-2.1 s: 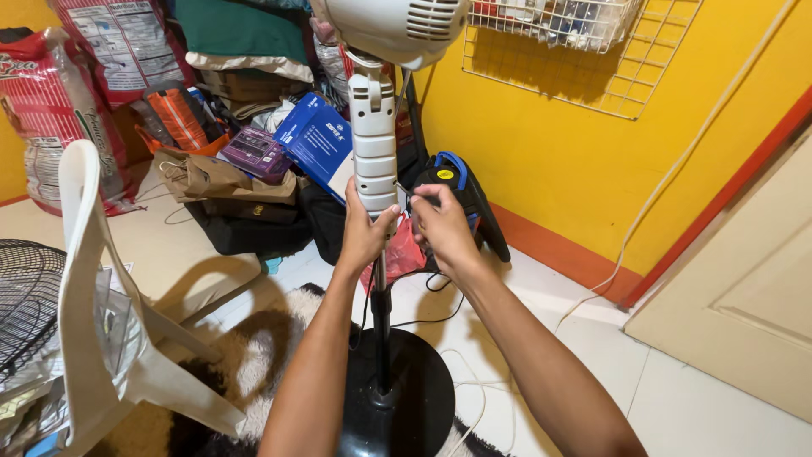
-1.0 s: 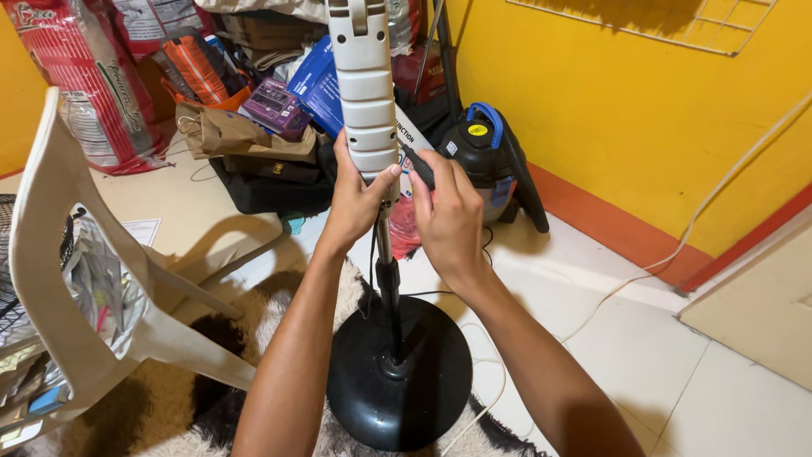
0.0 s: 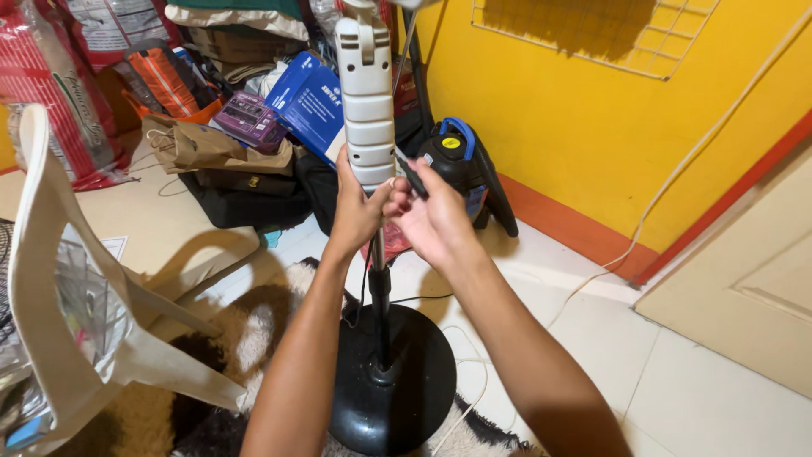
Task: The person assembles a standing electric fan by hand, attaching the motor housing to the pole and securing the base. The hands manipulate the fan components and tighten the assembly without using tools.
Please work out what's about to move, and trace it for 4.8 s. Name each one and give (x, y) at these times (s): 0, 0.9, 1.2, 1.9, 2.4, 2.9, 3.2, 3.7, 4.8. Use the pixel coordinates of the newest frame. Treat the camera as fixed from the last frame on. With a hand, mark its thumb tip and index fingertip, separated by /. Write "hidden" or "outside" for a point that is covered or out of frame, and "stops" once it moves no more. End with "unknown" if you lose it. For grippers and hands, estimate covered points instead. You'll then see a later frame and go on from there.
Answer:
black-handled screwdriver: (412, 176) (417, 166) (407, 167) (411, 170) (414, 172) (414, 172) (414, 172) hidden (397, 164)
left hand: (389, 183)/(354, 142) (399, 183)/(362, 139) (394, 182)/(360, 135) (392, 184)/(355, 138) (395, 183)/(366, 140) (400, 186)/(366, 143) (397, 187)/(363, 141) (399, 188)/(362, 144) (372, 141)/(350, 108)
right hand: (424, 165)/(405, 167) (407, 162)/(422, 167) (391, 169)/(407, 160) (401, 175)/(413, 179) (428, 159)/(417, 170) (408, 174)/(422, 180) (417, 151)/(405, 162) (407, 172)/(421, 171) (396, 167)/(401, 182)

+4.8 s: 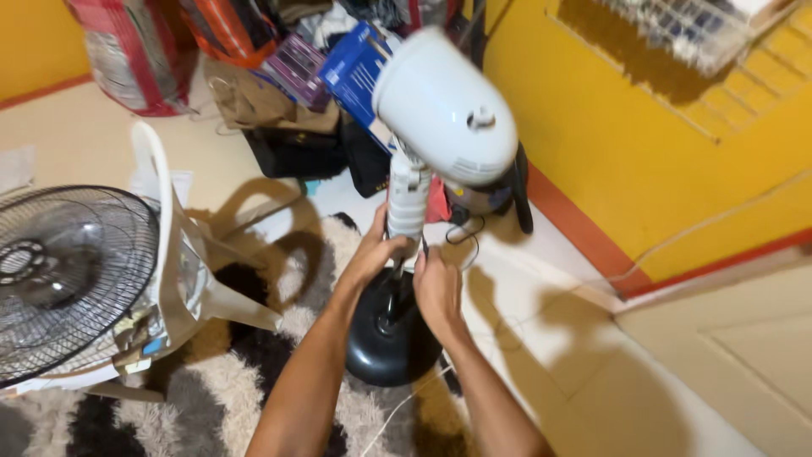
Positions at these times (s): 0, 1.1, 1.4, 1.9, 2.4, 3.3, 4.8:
left hand: (408, 241)/(396, 198) (423, 229)/(388, 189) stops

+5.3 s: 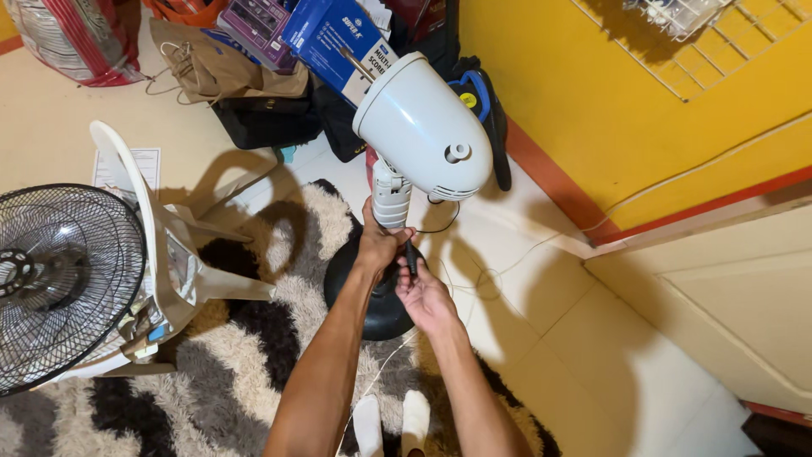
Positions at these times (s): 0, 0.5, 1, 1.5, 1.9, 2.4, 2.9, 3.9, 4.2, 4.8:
left hand: (409, 233)/(378, 198) (412, 233)/(380, 197) (415, 235)/(384, 233) (415, 235)/(403, 236) (415, 238)/(408, 240) (406, 233)/(418, 234) stops
right hand: (419, 255)/(402, 259) (427, 257)/(411, 261) (411, 256)/(419, 253) (419, 258)/(415, 254) (414, 261)/(416, 253) (421, 256)/(419, 250) (417, 258)/(416, 250) (417, 257)/(416, 251) (416, 259)/(418, 253) (426, 254)/(424, 249)

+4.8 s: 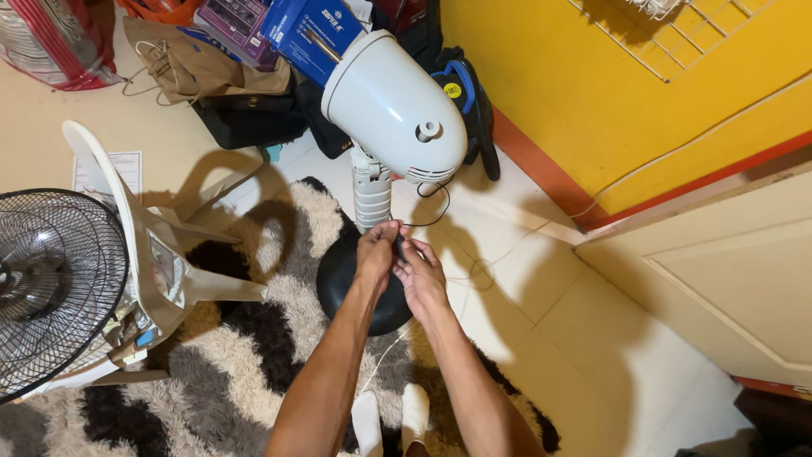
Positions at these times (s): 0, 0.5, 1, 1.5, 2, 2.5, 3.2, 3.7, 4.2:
black-handled screwdriver: (398, 246) (400, 245) (399, 267) (399, 258) (396, 254) stops
left hand: (393, 222)/(401, 223) (393, 229)/(405, 226) (395, 251)/(394, 254) (389, 254)/(391, 246) (367, 252)/(364, 243) (383, 233)/(369, 190) (389, 232)/(371, 195) (384, 230)/(367, 193) (383, 229)/(366, 192)
right hand: (409, 245)/(406, 240) (408, 253)/(405, 245) (398, 283)/(394, 279) (401, 271)/(397, 267) (398, 262)/(392, 260) (398, 259)/(394, 254) (398, 252)/(385, 251) (394, 255)/(400, 241) (393, 261)/(401, 250)

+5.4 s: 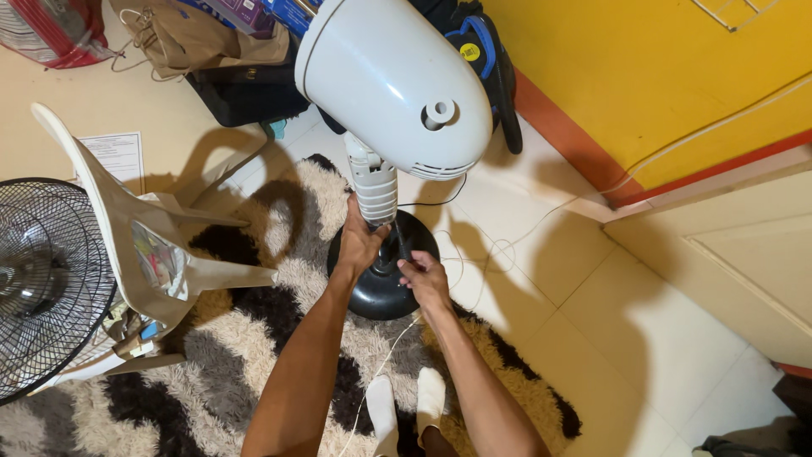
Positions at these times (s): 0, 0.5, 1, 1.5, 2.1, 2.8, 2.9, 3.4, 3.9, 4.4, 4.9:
left hand: (386, 228)/(365, 187) (385, 228)/(364, 186) (386, 228)/(366, 187) (386, 228)/(365, 187) (387, 228)/(365, 185) (389, 233)/(370, 194) (390, 232)/(371, 193) (388, 237)/(372, 196) (388, 233)/(371, 195) (388, 228)/(371, 187) (401, 228)/(394, 238)
right hand: (399, 262)/(405, 254) (415, 254)/(403, 255) (402, 261)/(405, 255) (410, 255)/(396, 253) (407, 252)/(396, 250) (410, 241)/(396, 245) (410, 239)/(399, 244) (403, 245)/(398, 250) (410, 238)/(403, 238) (404, 241)/(405, 238) (416, 239)/(411, 228)

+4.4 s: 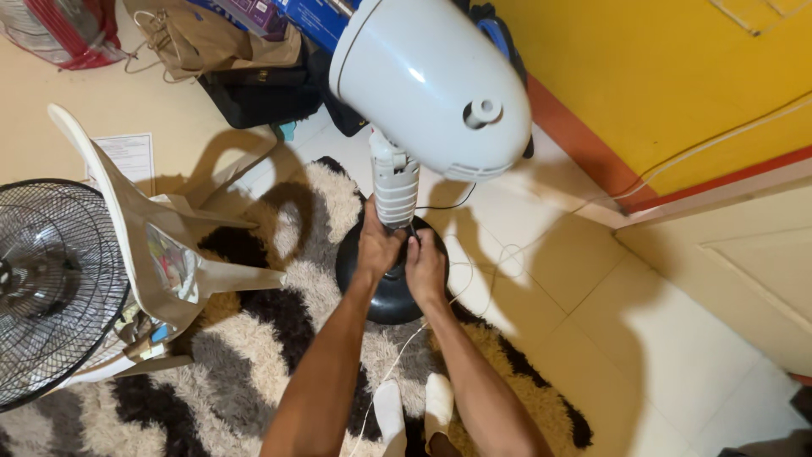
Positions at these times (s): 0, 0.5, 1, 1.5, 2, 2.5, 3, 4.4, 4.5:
black-handled screwdriver: (414, 236) (419, 247) (422, 249) (419, 242) (422, 244) (419, 254) (419, 246) (420, 239) (421, 237)
left hand: (400, 229)/(383, 187) (413, 229)/(405, 240) (422, 229)/(413, 229) (414, 218)/(390, 179) (420, 218)/(384, 172) (416, 229)/(392, 231) (419, 230)/(402, 233) (420, 209)/(388, 166) (411, 212)/(376, 211)
right hand: (414, 242)/(416, 240) (426, 241)/(421, 229) (434, 249)/(419, 251) (426, 245)/(408, 252) (418, 256)/(423, 248) (429, 253)/(418, 255) (418, 254)/(419, 248) (421, 251)/(434, 231) (423, 257)/(433, 238)

